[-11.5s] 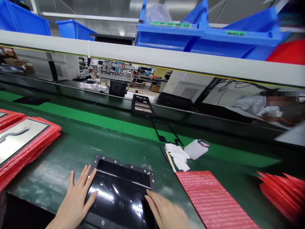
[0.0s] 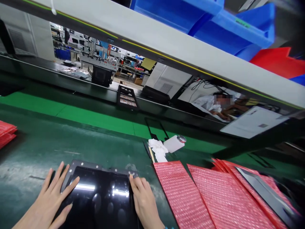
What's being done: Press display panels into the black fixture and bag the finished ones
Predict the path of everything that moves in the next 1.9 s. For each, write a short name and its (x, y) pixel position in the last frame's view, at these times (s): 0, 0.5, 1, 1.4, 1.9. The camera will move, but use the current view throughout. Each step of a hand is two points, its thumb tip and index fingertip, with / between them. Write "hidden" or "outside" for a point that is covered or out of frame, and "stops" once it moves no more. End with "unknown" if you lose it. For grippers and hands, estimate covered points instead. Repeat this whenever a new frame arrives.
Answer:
display panel: (99, 198) (95, 205) (95, 207) (95, 206) (97, 214)
left hand: (70, 200)/(79, 179) (62, 212)/(72, 181) (58, 215)/(72, 182) (72, 207)/(76, 179) outside/(66, 192)
right hand: (137, 188)/(127, 174) (142, 219)/(138, 194) outside/(133, 187) (140, 218)/(134, 197) (113, 182)/(105, 172)

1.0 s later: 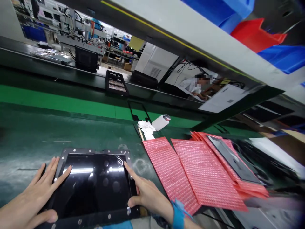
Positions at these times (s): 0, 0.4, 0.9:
left hand: (58, 197)/(68, 168) (70, 188)/(71, 165) (72, 210)/(62, 177)
right hand: (130, 201)/(126, 163) (133, 186)/(127, 171) (108, 162)/(99, 154)

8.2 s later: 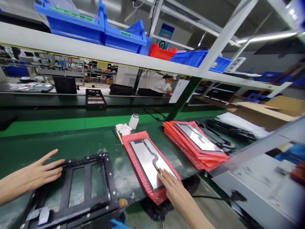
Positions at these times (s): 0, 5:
display panel: (152, 162) (79, 184)
left hand: (51, 174)/(61, 174) (47, 206)/(52, 176)
right hand: (172, 186)/(156, 174) (100, 168)/(107, 158)

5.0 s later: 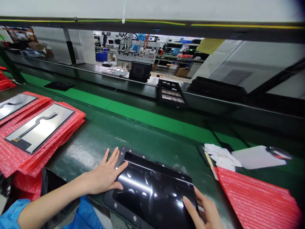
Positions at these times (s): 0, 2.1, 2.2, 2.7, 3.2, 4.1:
display panel: (152, 191) (143, 191) (144, 190) (147, 192) (153, 196) (150, 197)
left hand: (122, 186)/(128, 162) (115, 185)/(125, 164) (118, 187)/(126, 164) (112, 187)/(124, 168) (121, 183)/(127, 166) (115, 177)/(122, 165)
right hand: (186, 197)/(191, 186) outside/(198, 201) outside/(200, 207) outside/(199, 208) unknown

